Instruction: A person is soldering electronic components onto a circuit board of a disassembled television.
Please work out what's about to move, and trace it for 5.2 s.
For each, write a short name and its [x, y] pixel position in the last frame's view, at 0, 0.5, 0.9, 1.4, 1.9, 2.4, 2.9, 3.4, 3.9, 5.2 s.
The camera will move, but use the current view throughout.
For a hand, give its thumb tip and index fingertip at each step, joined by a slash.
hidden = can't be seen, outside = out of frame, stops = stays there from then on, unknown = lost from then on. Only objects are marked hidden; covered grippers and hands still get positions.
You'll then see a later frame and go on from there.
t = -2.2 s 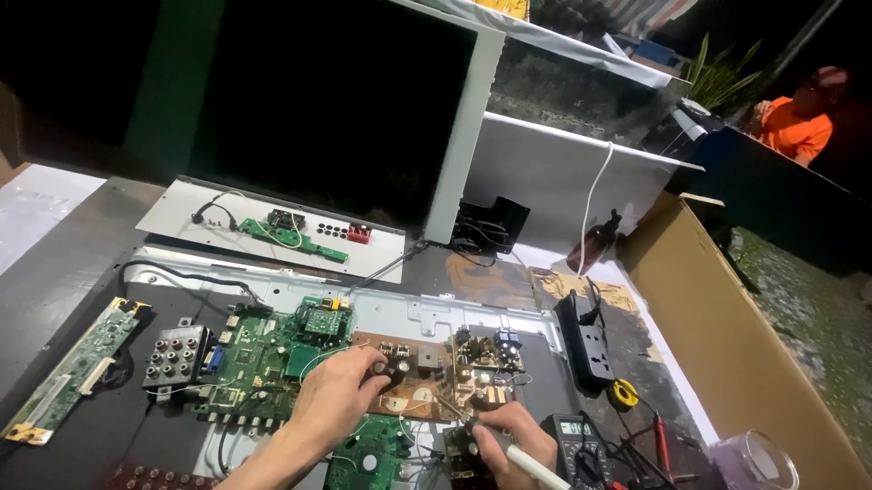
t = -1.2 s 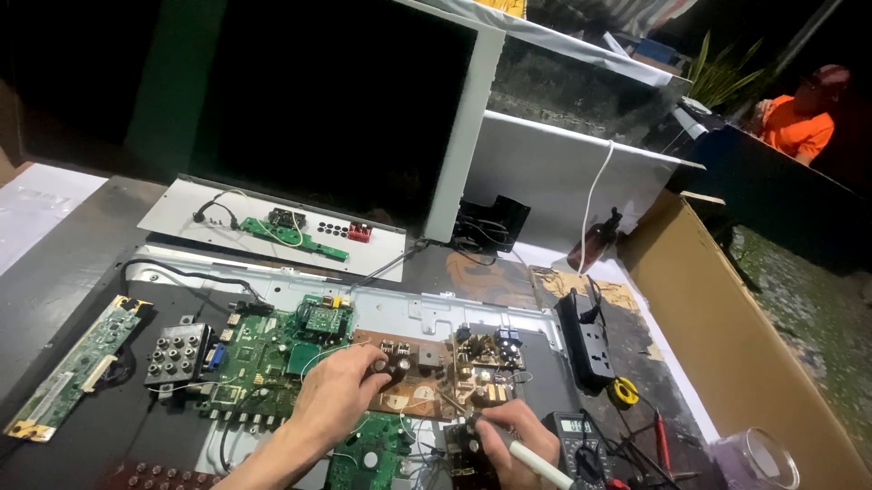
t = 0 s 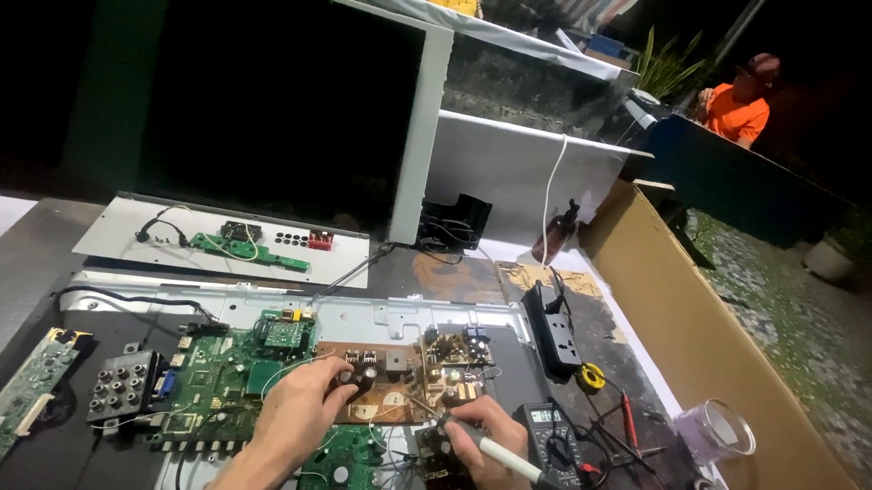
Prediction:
white-handled soldering iron: [485, 445] [486, 445] [487, 446] [483, 448] [483, 448] [498, 434] [528, 416] [519, 430] [508, 436] [507, 446]
left hand: [352, 386]/[349, 375] [351, 389]/[349, 372] [351, 387]/[349, 374] [352, 388]/[349, 372] [352, 389]/[349, 375] [352, 391]/[345, 360] [385, 429]/[377, 426] [415, 421]/[404, 413] [409, 426]/[401, 405] [401, 419]/[395, 421]
right hand: [451, 419]/[452, 418] [450, 420]/[452, 418] [452, 421]/[454, 420] [447, 422]/[448, 420] [446, 423]/[448, 420] [459, 420]/[464, 410] [495, 399]/[492, 399] [491, 412]/[483, 420] [478, 415]/[475, 414] [479, 416]/[473, 423]

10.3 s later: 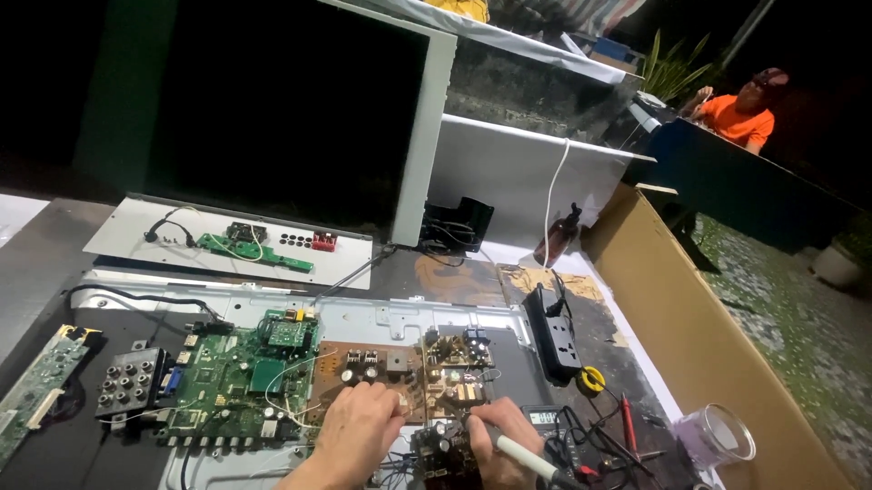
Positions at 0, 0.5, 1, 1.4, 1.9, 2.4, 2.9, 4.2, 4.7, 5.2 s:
left hand: [398, 419]/[390, 423] [397, 418]/[390, 423] [397, 417]/[389, 424] [399, 419]/[390, 424] [403, 419]/[409, 399] stops
right hand: [474, 416]/[469, 425] [474, 416]/[469, 423] [474, 419]/[468, 427] [466, 417]/[463, 416] [465, 417]/[462, 410] [461, 420]/[459, 414] [460, 418]/[456, 415] [457, 420]/[455, 420] [454, 424]/[455, 419] [470, 417]/[466, 421]

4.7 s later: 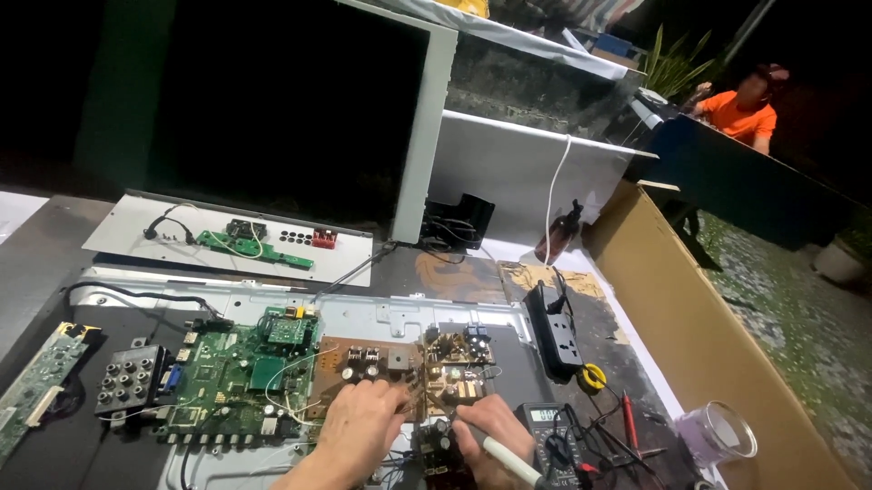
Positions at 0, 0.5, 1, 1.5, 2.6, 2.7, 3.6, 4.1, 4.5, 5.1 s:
white-handled soldering iron: [489, 444] [500, 439] [502, 439] [504, 439] [506, 434] [507, 434] [505, 442] [512, 434] [515, 429] [489, 434]
left hand: [403, 419]/[406, 400] [404, 417]/[405, 400] [401, 416]/[405, 401] [403, 414]/[397, 415] [409, 421]/[391, 421] [408, 424]/[394, 420] [397, 414]/[390, 423] [402, 415]/[389, 420] [398, 415]/[389, 420] [398, 409]/[393, 409]
right hand: [455, 421]/[456, 416] [471, 414]/[467, 418] [475, 414]/[469, 422] [475, 412]/[470, 421] [479, 410]/[474, 415] [479, 411]/[474, 416] [477, 417]/[471, 423] [481, 409]/[483, 412] [491, 407]/[486, 420] [465, 418]/[460, 423]

